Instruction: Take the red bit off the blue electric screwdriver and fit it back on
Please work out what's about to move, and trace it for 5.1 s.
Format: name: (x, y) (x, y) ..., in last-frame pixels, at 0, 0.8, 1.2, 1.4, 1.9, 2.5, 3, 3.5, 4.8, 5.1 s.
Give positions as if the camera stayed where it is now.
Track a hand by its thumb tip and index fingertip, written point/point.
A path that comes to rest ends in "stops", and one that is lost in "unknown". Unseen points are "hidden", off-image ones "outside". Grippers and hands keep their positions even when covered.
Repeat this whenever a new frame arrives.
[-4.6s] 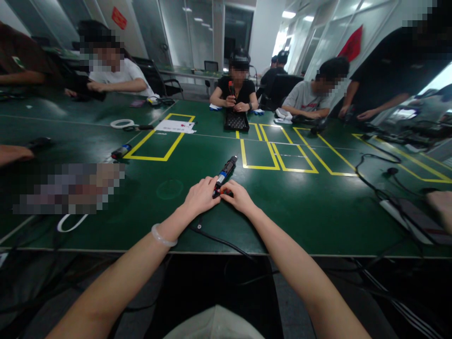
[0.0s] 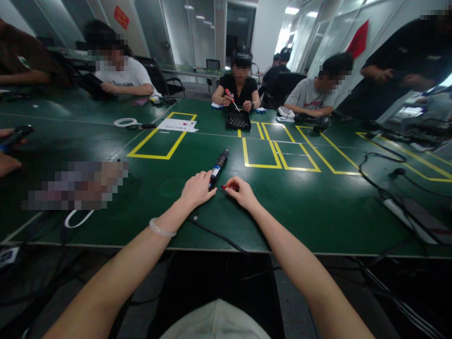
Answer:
blue and black electric screwdriver: (217, 170) (225, 176) (225, 176) (225, 176) (226, 175) (201, 161) (180, 156) stops
small red bit: (227, 187) (224, 189) (223, 189) (223, 189) hidden hidden hidden (209, 175) (226, 188) (226, 188)
left hand: (215, 188)/(212, 173) (223, 194)/(222, 177) (224, 194)/(221, 178) (223, 194)/(222, 177) (223, 191)/(222, 177) (202, 175)/(196, 164) (185, 170)/(178, 164) (209, 175)/(210, 174) (189, 171)/(179, 158) (184, 172)/(176, 161)

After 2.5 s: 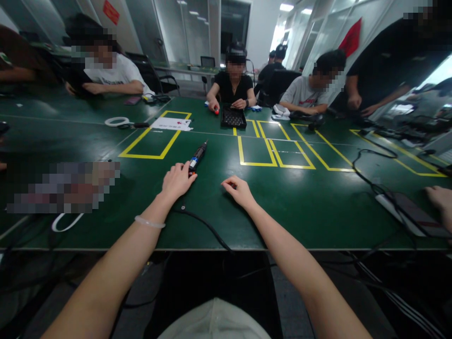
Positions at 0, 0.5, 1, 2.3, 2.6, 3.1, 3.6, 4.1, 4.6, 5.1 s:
blue and black electric screwdriver: (195, 160) (173, 156) (171, 158) (173, 156) (172, 157) (202, 165) (221, 173) (220, 173) (202, 165) (170, 158)
small red bit: hidden hidden (203, 174) (221, 188) (221, 187) (220, 187) (220, 187) (219, 186) (199, 178) hidden
left hand: (196, 174)/(190, 164) (179, 170)/(171, 164) (203, 175)/(204, 173) (183, 171)/(172, 157) (178, 172)/(169, 160) (201, 183)/(199, 168) (216, 193)/(220, 174) (220, 188)/(217, 174) (202, 180)/(199, 166) (171, 173)/(166, 161)

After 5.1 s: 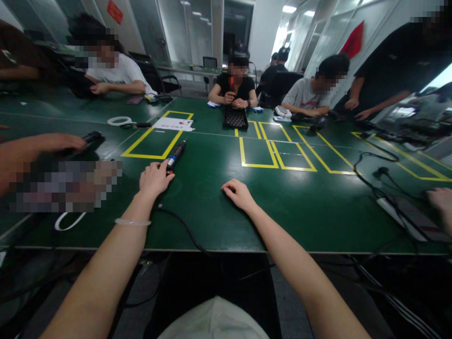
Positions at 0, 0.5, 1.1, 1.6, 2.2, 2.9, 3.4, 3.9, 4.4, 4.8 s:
blue and black electric screwdriver: (172, 159) (171, 158) (169, 161) (169, 161) (170, 160) (201, 166) (221, 173) stops
left hand: (173, 173)/(168, 161) (170, 171)/(164, 168) (222, 182)/(226, 173) (220, 185)/(222, 173) (173, 173)/(164, 163) (203, 182)/(197, 170) (218, 192)/(218, 177) (218, 193)/(218, 177) (219, 193)/(218, 176) (217, 189)/(214, 174)

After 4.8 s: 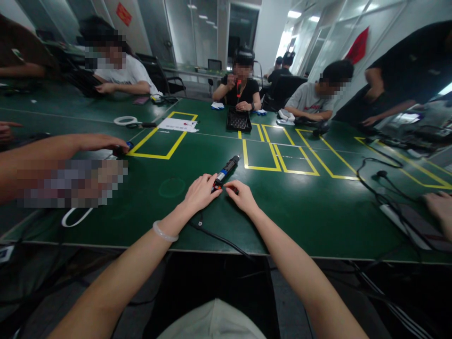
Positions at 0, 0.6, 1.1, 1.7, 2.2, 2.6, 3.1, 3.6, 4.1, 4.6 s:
blue and black electric screwdriver: (222, 174) (181, 162) (176, 160) (176, 162) (176, 162) (177, 162) (183, 163) (218, 172) (225, 175) (225, 175)
small red bit: (218, 187) hidden hidden hidden (227, 187) stops
left hand: (220, 190)/(217, 176) (181, 174)/(174, 164) (176, 171)/(169, 169) (230, 187)/(231, 179) (227, 188)/(225, 184) (180, 172)/(170, 163) (187, 178)/(177, 172) (217, 190)/(213, 180) (223, 193)/(219, 182) (223, 193)/(219, 181)

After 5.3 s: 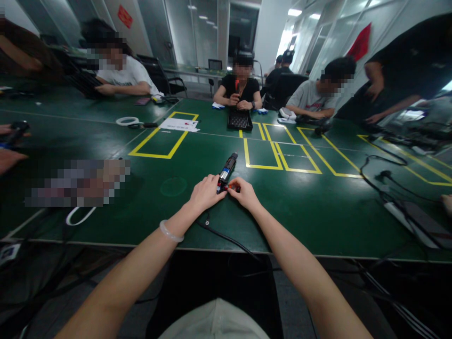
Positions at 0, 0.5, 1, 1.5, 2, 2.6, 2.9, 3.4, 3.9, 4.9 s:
blue and black electric screwdriver: (225, 173) (226, 173) (227, 173) (209, 165) (176, 158) (175, 157) (174, 160) (174, 160) (174, 160) (201, 164)
left hand: (225, 192)/(220, 179) (224, 192)/(221, 177) (226, 188)/(223, 176) (209, 180)/(203, 168) (178, 170)/(171, 161) (176, 167)/(171, 164) (215, 177)/(218, 177) (228, 183)/(227, 183) (220, 178)/(220, 172) (203, 182)/(198, 169)

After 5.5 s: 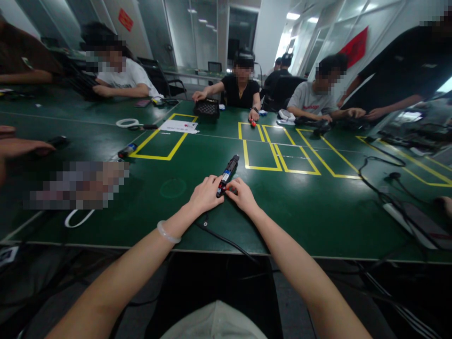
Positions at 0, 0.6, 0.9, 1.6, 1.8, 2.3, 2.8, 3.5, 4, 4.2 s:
blue and black electric screwdriver: (227, 176) (227, 175) (224, 174) (176, 160) (170, 160) stops
left hand: (222, 196)/(224, 178) (226, 189)/(224, 177) (225, 189)/(221, 176) (180, 172)/(172, 162) (173, 171)/(166, 161) (172, 172)/(166, 166) (205, 174)/(209, 175) (227, 186)/(228, 183) (199, 170)/(199, 166) (175, 171)/(165, 160)

